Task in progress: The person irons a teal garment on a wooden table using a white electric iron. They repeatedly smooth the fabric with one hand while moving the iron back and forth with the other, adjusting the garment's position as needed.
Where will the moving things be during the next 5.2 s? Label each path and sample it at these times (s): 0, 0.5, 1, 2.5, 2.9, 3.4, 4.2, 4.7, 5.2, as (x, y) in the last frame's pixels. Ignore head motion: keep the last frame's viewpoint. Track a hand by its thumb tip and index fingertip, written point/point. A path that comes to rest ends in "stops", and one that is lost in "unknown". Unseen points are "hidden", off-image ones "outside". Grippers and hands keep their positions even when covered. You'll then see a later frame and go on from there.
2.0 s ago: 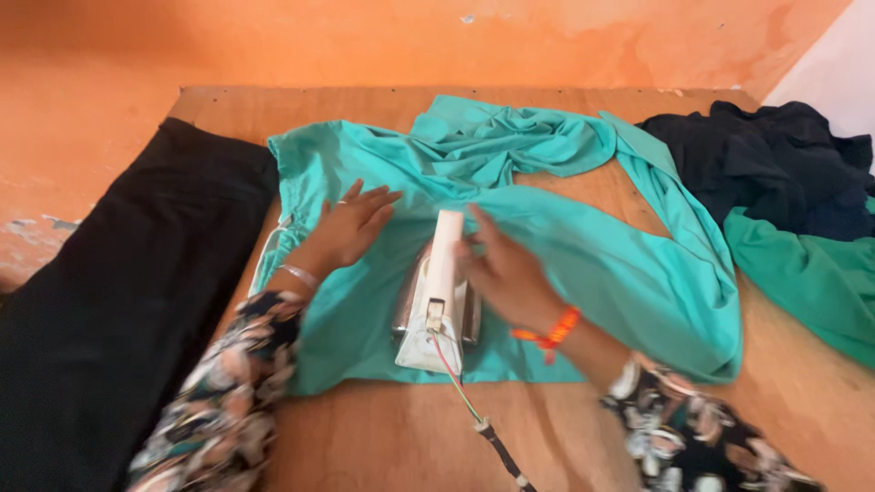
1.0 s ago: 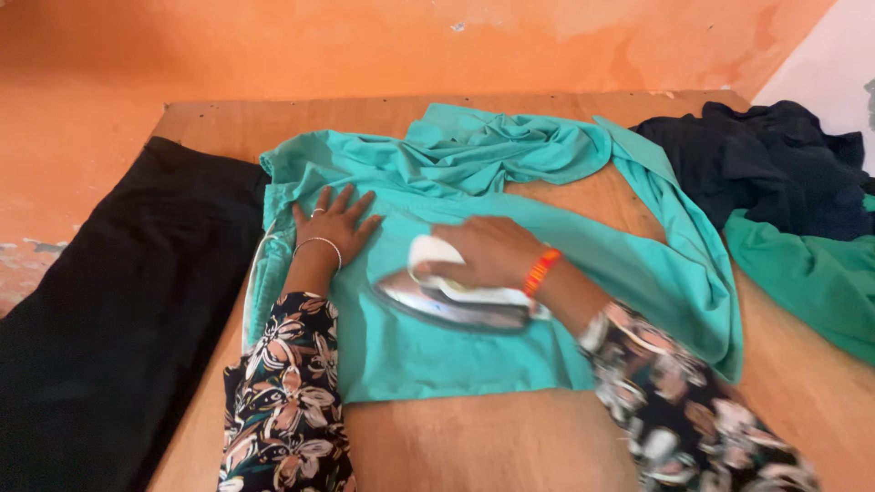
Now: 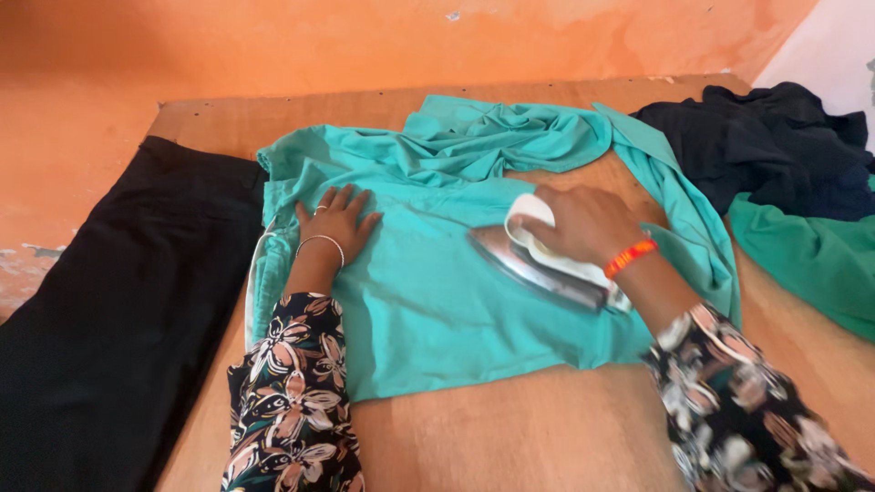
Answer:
white electric iron: (547, 257) (478, 261) (593, 263) (421, 235) (519, 302) (454, 234) (480, 255) (441, 292) (403, 271)
left hand: (376, 216)/(365, 192) (368, 213)/(362, 191) (387, 214)/(371, 179) (357, 284)/(329, 243) (347, 280)/(323, 242) (342, 279)/(318, 241) (340, 279)/(329, 241) (336, 275)/(326, 236) (333, 274)/(328, 238)
right hand: (515, 224)/(541, 207) (447, 240)/(463, 218) (566, 233)/(576, 214) (383, 205)/(408, 197) (497, 296)/(503, 276) (419, 200)/(446, 189) (452, 207)/(478, 188) (407, 237)/(403, 213) (369, 213)/(379, 187)

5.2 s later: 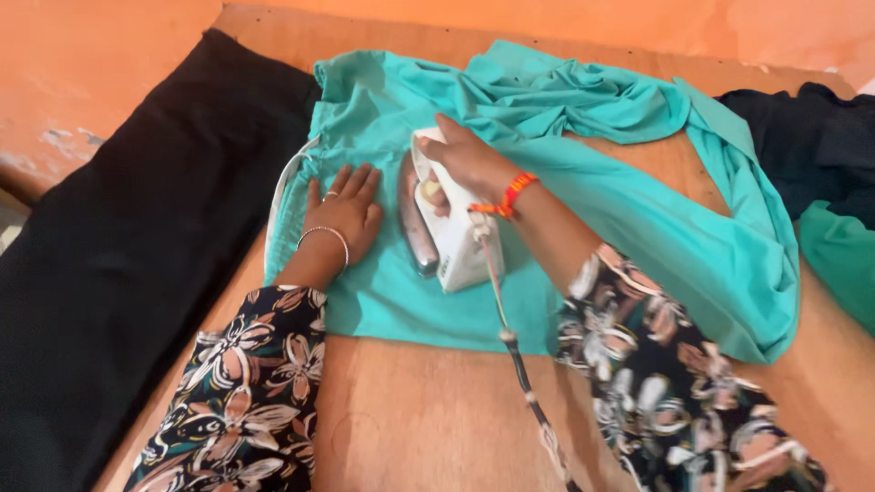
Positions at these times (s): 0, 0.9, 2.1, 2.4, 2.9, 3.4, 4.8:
white electric iron: (447, 215) (483, 219) (544, 226) (544, 224) (519, 213) (486, 203) (530, 214)
left hand: (373, 207)/(373, 169) (373, 210)/(377, 169) (371, 209)/(365, 176) (400, 208)/(405, 198) (434, 361)/(457, 302) (428, 287)/(426, 233) (396, 205)/(380, 171)
right hand: (423, 146)/(435, 121) (466, 158)/(468, 125) (531, 163)/(529, 130) (532, 164)/(531, 135) (502, 142)/(508, 106) (461, 131)/(468, 103) (520, 147)/(517, 154)

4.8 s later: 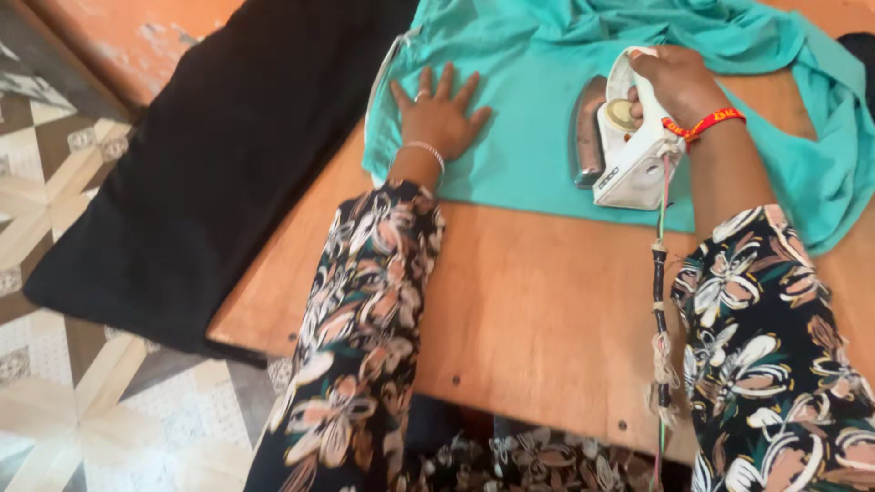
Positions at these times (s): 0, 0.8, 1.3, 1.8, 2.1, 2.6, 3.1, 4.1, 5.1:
white electric iron: (626, 134) (633, 113) (547, 95) (639, 150) (566, 93) (643, 156) (540, 98) (521, 101) (648, 170)
teal drawstring pants: (547, 96) (547, 96) (547, 96) (547, 96) (547, 96) (547, 96) (547, 96) (705, 96) (662, 67)
left hand: (488, 110)/(475, 73) (475, 82)/(466, 53) (485, 77)/(479, 46) (487, 71)/(480, 41) (484, 71)/(477, 41) (487, 71)/(475, 40) (481, 76)/(478, 47) (471, 91)/(471, 58) (466, 89)/(464, 57)
right hand: (634, 57)/(626, 66) (628, 38)/(616, 52) (545, 14)/(542, 33) (640, 69)/(628, 68) (562, 11)/(556, 28) (652, 81)/(639, 76) (580, 7)/(576, 43) outside (683, 163)/(673, 102)

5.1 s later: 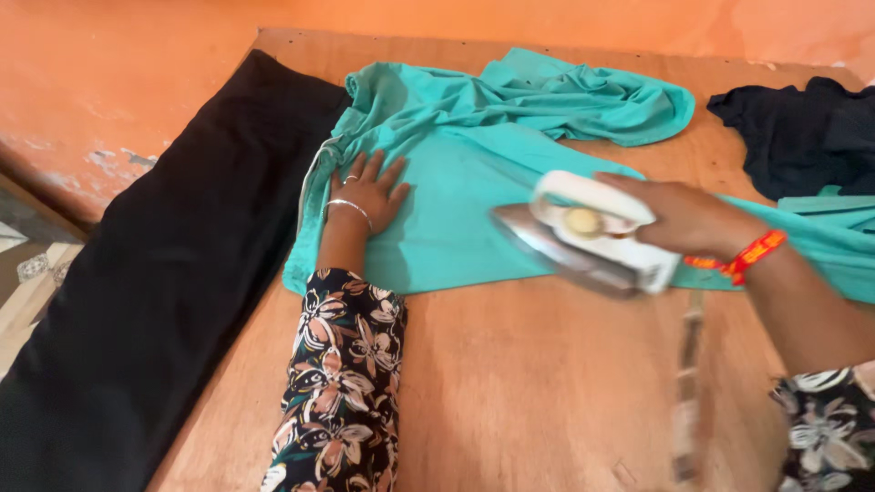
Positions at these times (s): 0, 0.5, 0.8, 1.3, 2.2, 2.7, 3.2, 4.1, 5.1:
white electric iron: (588, 239) (499, 212) (610, 233) (609, 211) (588, 232) (524, 177) (512, 184) (547, 183) (516, 173)
left hand: (406, 187)/(401, 158) (399, 184)/(399, 156) (399, 192)/(401, 161) (486, 223)/(468, 180) (462, 224)/(434, 180) (460, 226)/(427, 181) (458, 226)/(423, 181) stops
right hand: (613, 235)/(592, 181) (504, 200)/(528, 170) (620, 210)/(641, 195) (607, 181)/(634, 171) (584, 194)/(630, 191) (517, 134)/(550, 154) (495, 139)/(520, 130) (535, 142)/(534, 103) (504, 131)/(503, 94)

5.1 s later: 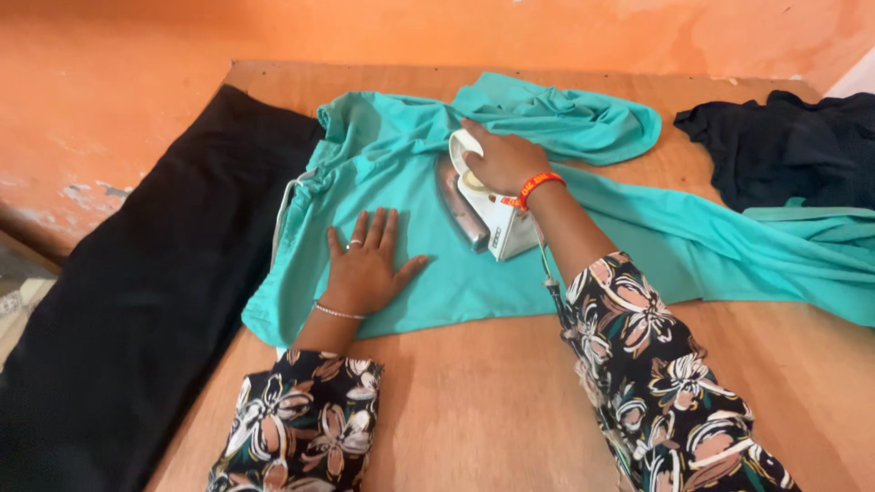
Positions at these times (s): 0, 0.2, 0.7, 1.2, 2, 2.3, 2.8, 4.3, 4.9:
white electric iron: (485, 200) (491, 233) (458, 219) (578, 238) (675, 275) (585, 242) (580, 236) (580, 236) (566, 257)
teal drawstring pants: (427, 202) (427, 202) (427, 202) (427, 202) (427, 202) (427, 202) (427, 202) hidden (523, 236)
left hand: (423, 260)/(389, 210) (423, 263)/(389, 215) (429, 261)/(393, 212) (428, 259)/(397, 211) (491, 308)/(489, 255) (470, 320)/(461, 263) (432, 310)/(422, 258) (457, 216)/(453, 185) (450, 217)/(442, 185)
right hand: (470, 158)/(468, 121) (477, 184)/(470, 141) (447, 176)/(440, 137) (539, 184)/(528, 143) (630, 224)/(620, 175) (543, 196)/(553, 152) (594, 268)/(596, 227) unknown

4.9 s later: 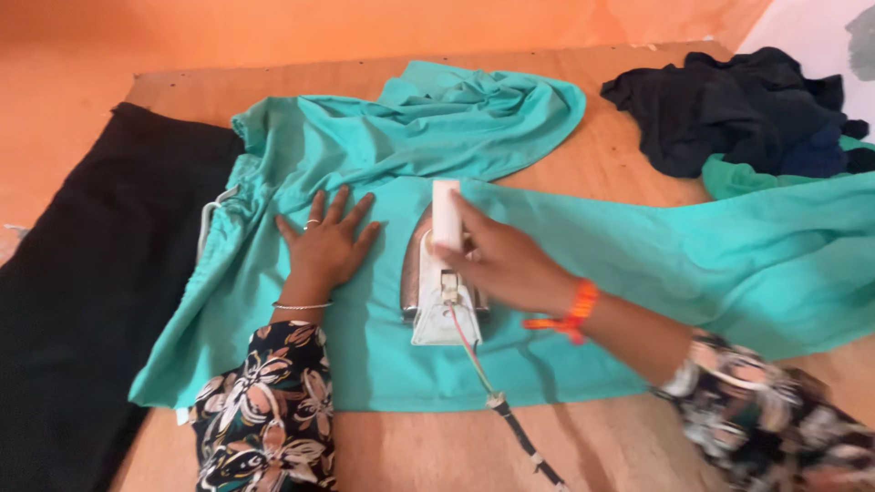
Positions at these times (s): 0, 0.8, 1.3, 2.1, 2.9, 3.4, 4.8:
white electric iron: (444, 267) (621, 225) (471, 277) (475, 261) (490, 221) (540, 245) (448, 244)
left hand: (377, 230)/(366, 198) (351, 226)/(338, 197) (372, 232)/(362, 201) (379, 244)/(372, 209) (372, 245)/(365, 211) (376, 249)/(366, 212) (383, 251)/(375, 212)
right hand: (459, 257)/(467, 194) (622, 203)/(626, 181) (472, 249)/(498, 226) (458, 241)/(493, 217) (461, 197)/(504, 187) (513, 222)/(551, 206) (446, 212)/(485, 195)

